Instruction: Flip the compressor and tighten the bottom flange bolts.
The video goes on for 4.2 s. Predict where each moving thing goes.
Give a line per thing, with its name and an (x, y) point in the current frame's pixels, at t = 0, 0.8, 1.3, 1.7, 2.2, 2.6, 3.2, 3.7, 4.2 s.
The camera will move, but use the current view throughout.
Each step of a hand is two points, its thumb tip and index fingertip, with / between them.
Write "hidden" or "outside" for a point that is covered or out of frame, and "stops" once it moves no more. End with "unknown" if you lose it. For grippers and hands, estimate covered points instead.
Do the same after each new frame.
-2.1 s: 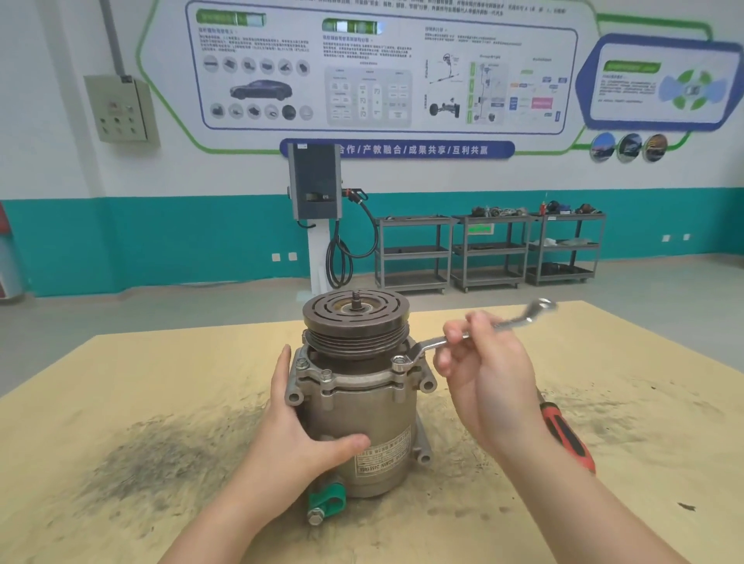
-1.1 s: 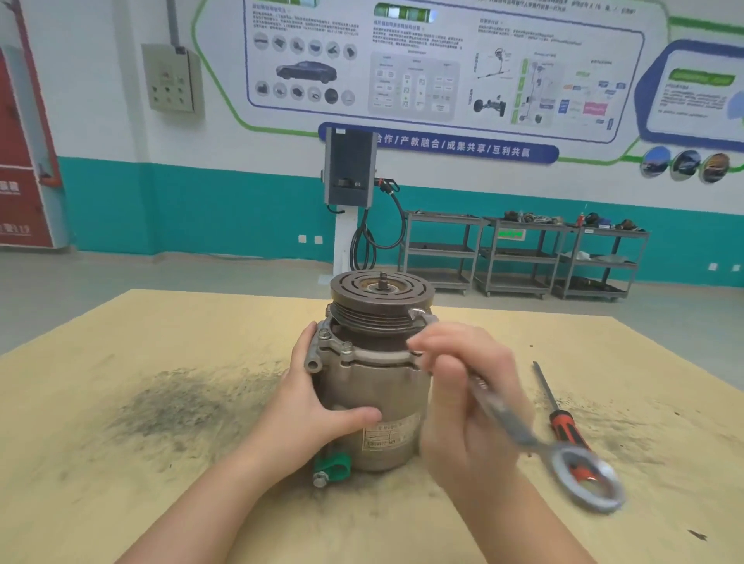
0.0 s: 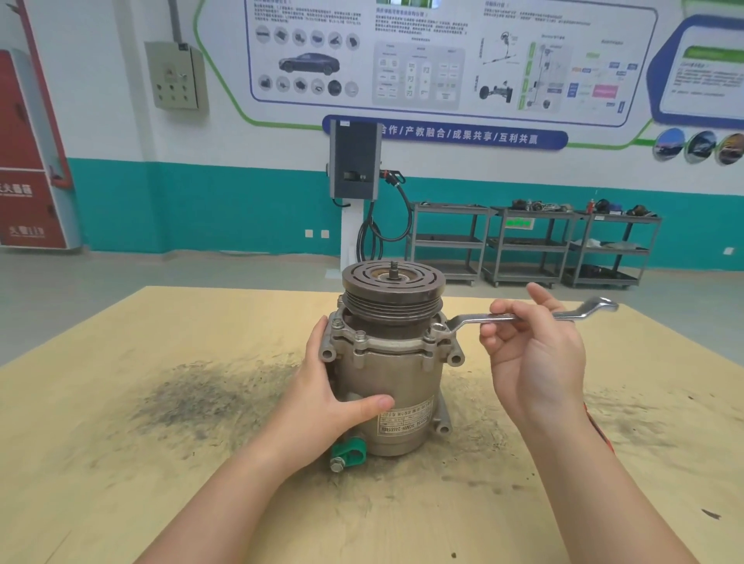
silver offset ring wrench: (521, 316) (461, 394) (532, 315) (539, 345) (558, 324) (511, 316) (487, 390) (517, 322) (410, 402)
right hand: (506, 304)/(526, 284) (429, 359)/(422, 353) (548, 300)/(514, 306) (538, 316)/(493, 332) (566, 304)/(513, 308) (516, 303)/(508, 311) (449, 349)/(420, 351) (510, 312)/(512, 322) (391, 359)/(392, 365)

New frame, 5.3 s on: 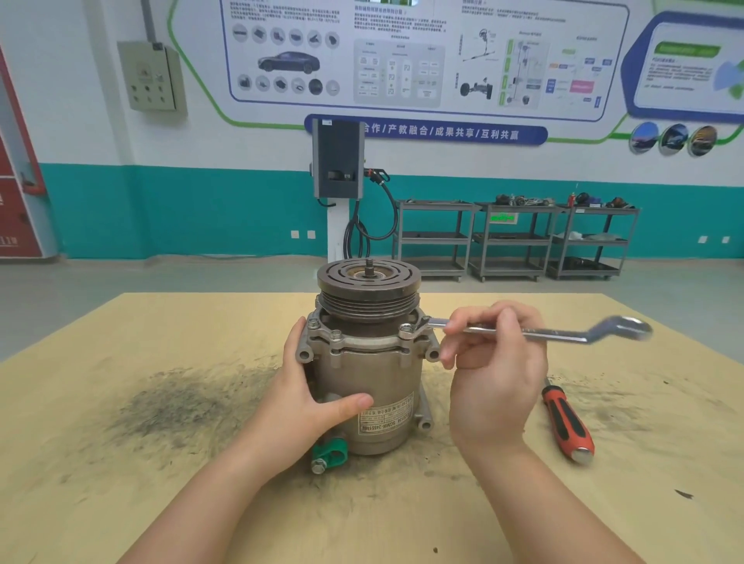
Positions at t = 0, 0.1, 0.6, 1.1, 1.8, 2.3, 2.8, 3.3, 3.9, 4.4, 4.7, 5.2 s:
silver offset ring wrench: (511, 333) (488, 374) (521, 339) (492, 315) (504, 342) (500, 300) (473, 298) (502, 328) (513, 286) (473, 303) (445, 411) (398, 349)
left hand: (382, 405)/(314, 306) (381, 403)/(314, 307) (379, 404)/(313, 305) (380, 403)/(312, 305) (381, 401)/(313, 304) (380, 402)/(311, 304) (379, 400)/(311, 303) (377, 403)/(305, 304) (377, 402)/(311, 303) (378, 404)/(307, 302) (368, 376)/(282, 292) (366, 349)/(360, 397)
right hand: (502, 312)/(485, 314) (459, 325)/(428, 342) (479, 305)/(486, 291) (476, 311)/(484, 299) (513, 287)/(432, 334) (489, 282)/(477, 295) (455, 288)/(452, 298) (478, 311)/(478, 323) (495, 264)/(491, 284) (452, 291)/(462, 304) (410, 343)/(415, 387) (434, 330)/(457, 398)

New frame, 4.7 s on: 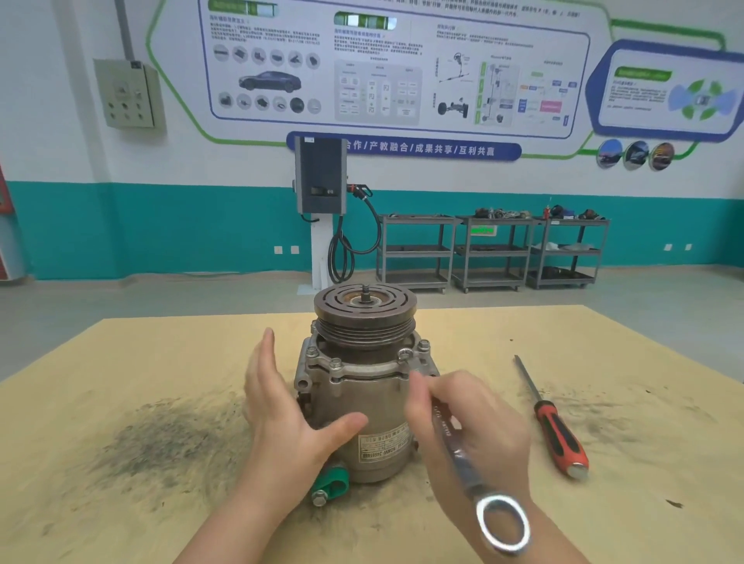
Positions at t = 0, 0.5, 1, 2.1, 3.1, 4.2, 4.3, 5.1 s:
silver offset ring wrench: (451, 440) (402, 379) (483, 327) (452, 434) (473, 425) (497, 333) (512, 348) (483, 327)
left hand: (371, 405)/(280, 321) (371, 381)/(365, 429) (341, 370)/(279, 310) (366, 410)/(347, 370) (365, 406)/(348, 366) (360, 407)/(342, 363) stops
right hand: (414, 373)/(419, 416) (439, 362)/(461, 426) (444, 297)/(490, 334) (383, 374)/(403, 412) (393, 376)/(414, 410) (436, 335)/(476, 363) (460, 370)/(505, 391) (454, 330)/(462, 355)

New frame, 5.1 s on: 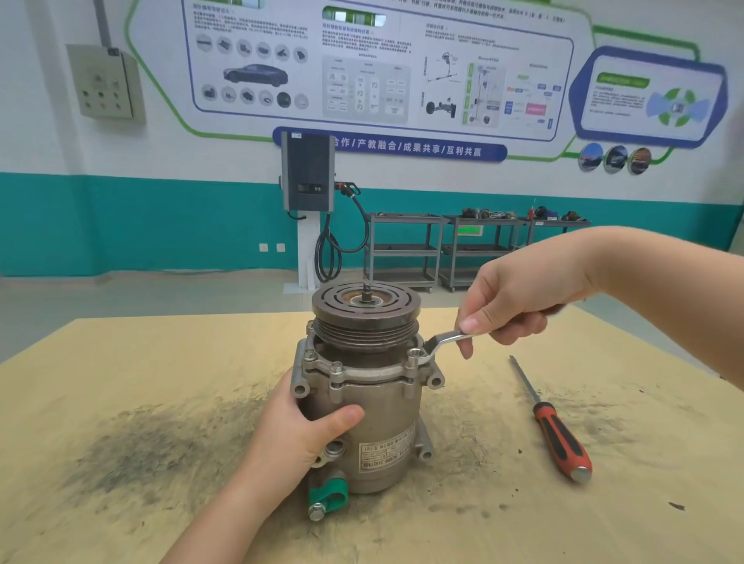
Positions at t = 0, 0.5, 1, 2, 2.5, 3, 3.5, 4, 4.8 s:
silver offset ring wrench: (491, 328) (492, 329) (429, 437) (473, 319) (529, 377) (492, 283) (457, 297) (390, 357) (471, 311)
metal AC compressor with pulley: (364, 392) (364, 392) (370, 390) (369, 388) (373, 383) (362, 351) stops
left hand: (362, 413)/(337, 368) (360, 416)/(337, 371) (374, 393)/(310, 313) (391, 410)/(340, 305) (407, 385)/(328, 300) (390, 345)/(322, 281) (382, 345)/(324, 280) (383, 344)/(345, 289) (380, 344)/(328, 281)
right hand: (460, 331)/(468, 358) (456, 342)/(474, 361) (391, 375)/(404, 418) (450, 309)/(449, 294) (492, 344)/(479, 341) (464, 259)/(455, 253) (446, 290)/(455, 274) (375, 332)/(370, 336) (469, 303)/(466, 298)

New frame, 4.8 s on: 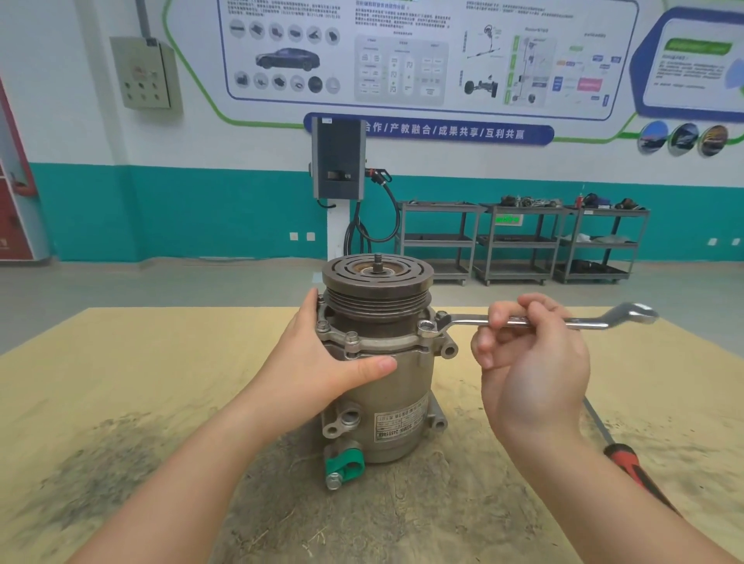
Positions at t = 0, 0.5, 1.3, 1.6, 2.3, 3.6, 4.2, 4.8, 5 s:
silver offset ring wrench: (529, 322) (554, 340) (511, 301) (526, 325) (511, 292) (505, 314) (546, 271) (507, 299) (453, 407)
left hand: (401, 365)/(341, 276) (403, 364)/(342, 275) (392, 363)/(338, 285) (412, 353)/(322, 280) (407, 353)/(320, 276) (408, 354)/(321, 270) stops
right hand: (524, 311)/(523, 305) (543, 314)/(518, 312) (504, 284)/(508, 280) (534, 295)/(520, 302) (503, 278)/(496, 276) (506, 293)/(488, 298) (510, 246)/(504, 235) (494, 274)/(496, 273) (407, 364)/(422, 358)

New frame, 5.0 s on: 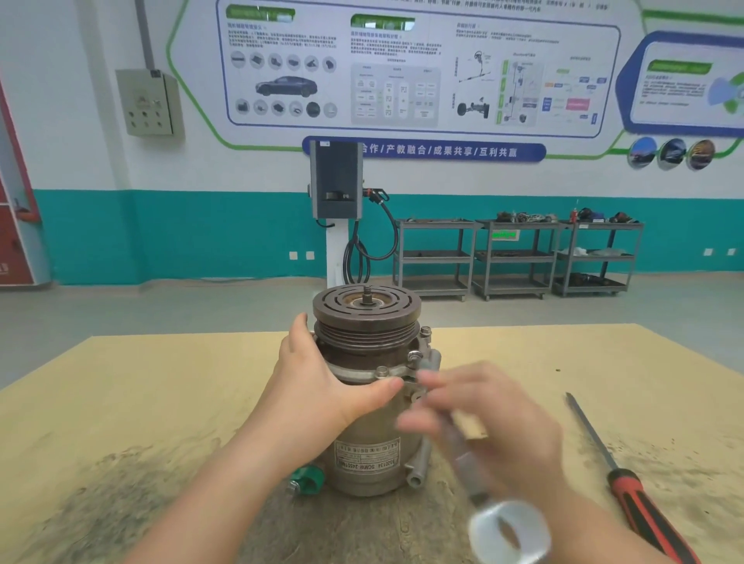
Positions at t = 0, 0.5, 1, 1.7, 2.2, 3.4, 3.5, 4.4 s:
silver offset ring wrench: (453, 442) (510, 328) (509, 358) (472, 338) (358, 451) (522, 325) (501, 334) (511, 328)
left hand: (412, 388)/(323, 299) (392, 389)/(333, 292) (375, 391)/(323, 295) (392, 391)/(305, 289) (383, 393)/(306, 287) (393, 390)/(315, 288) stops
right hand: (408, 399)/(422, 393) (494, 317)/(504, 304) (489, 326)/(484, 331) (465, 323)/(461, 321) (336, 423)/(337, 408) (500, 307)/(490, 305) (485, 323)/(483, 314) (478, 322)/(487, 301)

